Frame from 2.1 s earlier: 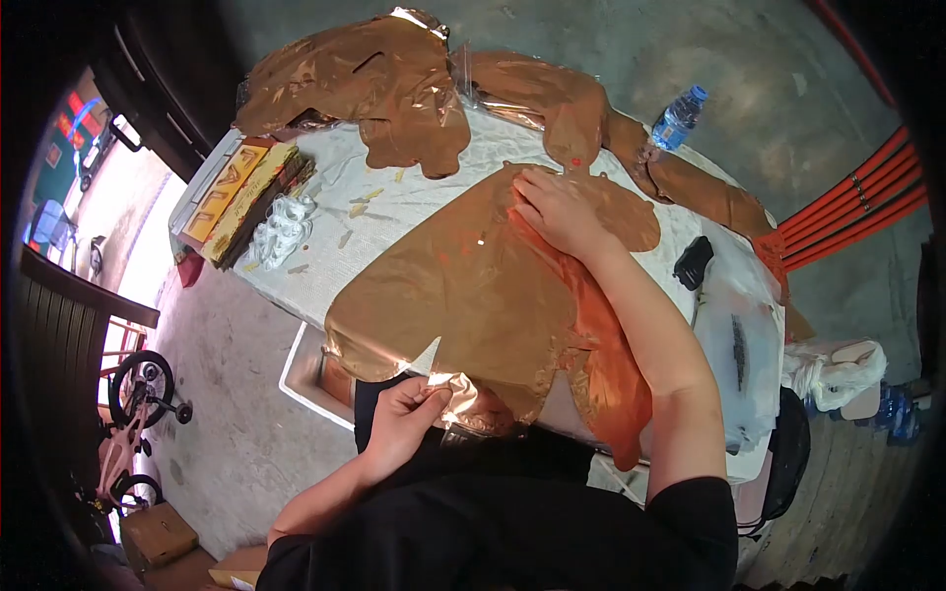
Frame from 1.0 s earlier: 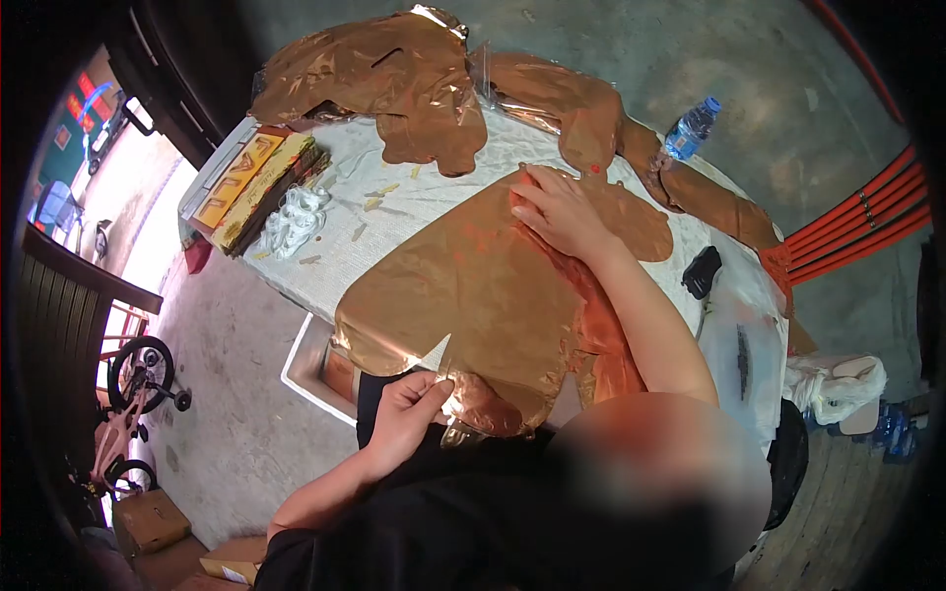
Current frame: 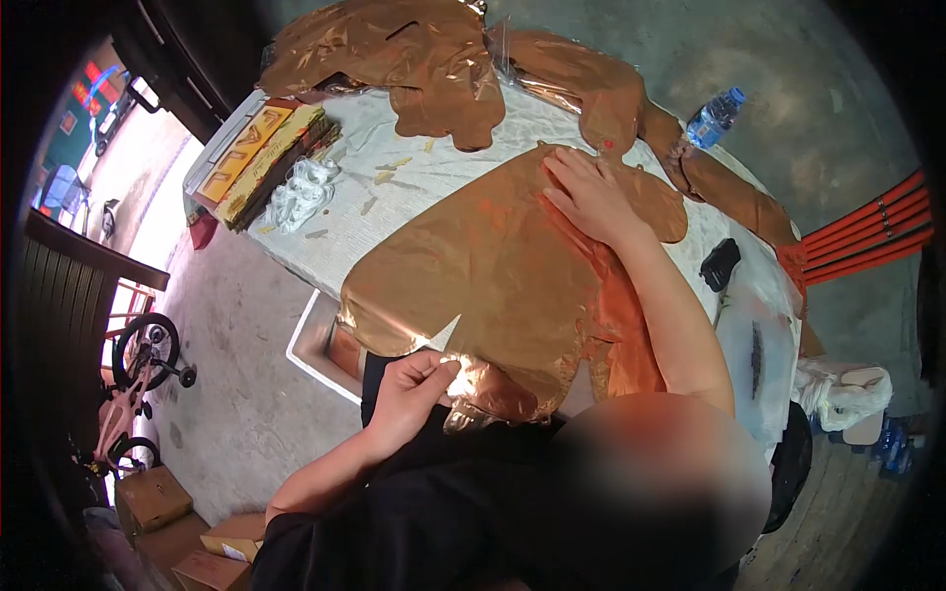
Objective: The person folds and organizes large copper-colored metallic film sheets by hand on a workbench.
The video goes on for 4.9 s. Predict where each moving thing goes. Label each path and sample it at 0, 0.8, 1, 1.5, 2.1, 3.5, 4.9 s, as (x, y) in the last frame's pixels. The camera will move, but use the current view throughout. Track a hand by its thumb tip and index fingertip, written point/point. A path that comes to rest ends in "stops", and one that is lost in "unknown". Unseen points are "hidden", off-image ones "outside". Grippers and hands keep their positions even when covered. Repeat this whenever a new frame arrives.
copper-colored foil balloon sheet: (517, 275) (518, 276) (520, 277) (523, 276) (517, 275) (517, 269) (543, 278)
left hand: (454, 363)/(460, 379) (449, 365)/(464, 372) (448, 364)/(463, 372) (448, 360)/(460, 373) (451, 364)/(457, 382) (436, 189)/(437, 169) (538, 240)/(542, 212)

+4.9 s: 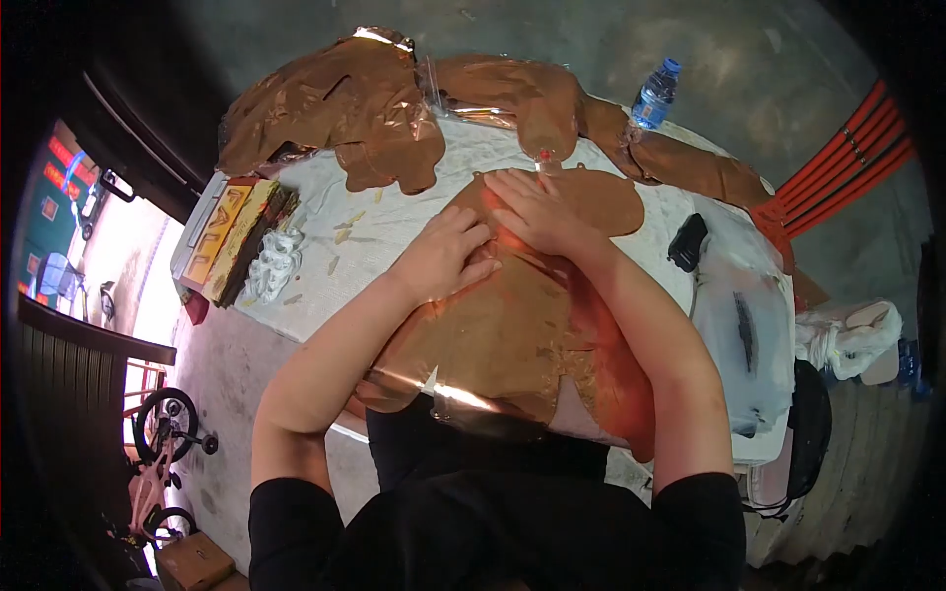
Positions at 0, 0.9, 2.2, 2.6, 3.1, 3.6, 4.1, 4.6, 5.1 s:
copper-colored foil balloon sheet: (506, 300) (527, 297) (537, 301) (537, 307) (503, 297) (503, 306) (500, 309) (499, 293) (509, 289)
left hand: (491, 266)/(489, 238) (537, 224)/(537, 212) (542, 237)/(555, 215) (543, 238)/(560, 218) (535, 235)/(541, 219) (520, 237)/(527, 222) (534, 236)/(529, 227) (491, 148)/(496, 132) (561, 199)/(573, 186)
right hand: (500, 215)/(492, 180) (530, 287)/(541, 233) (637, 327)/(645, 327) (609, 277)/(604, 295) (534, 285)/(541, 286) (477, 398)/(475, 337) (522, 308)/(542, 254) stops

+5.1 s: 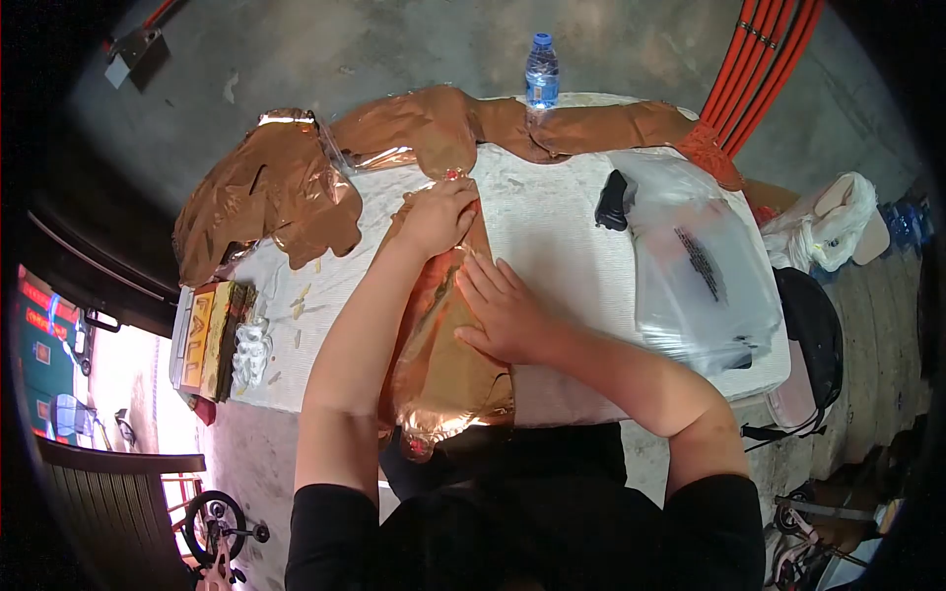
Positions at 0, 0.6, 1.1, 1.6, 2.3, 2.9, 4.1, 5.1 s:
copper-colored foil balloon sheet: (448, 310) (430, 321) (411, 338) (412, 347) (441, 332) (444, 328) (445, 324) (451, 362)
left hand: (472, 211)/(479, 194) (433, 239)/(431, 219) (352, 394)/(317, 376) (349, 417)/(319, 400) (396, 375)/(398, 357) (430, 376)/(416, 319) (412, 303)/(396, 260) (420, 397)/(435, 376)
right hand: (460, 331)/(463, 272) (460, 338)/(458, 276) (459, 346)/(445, 288) stops

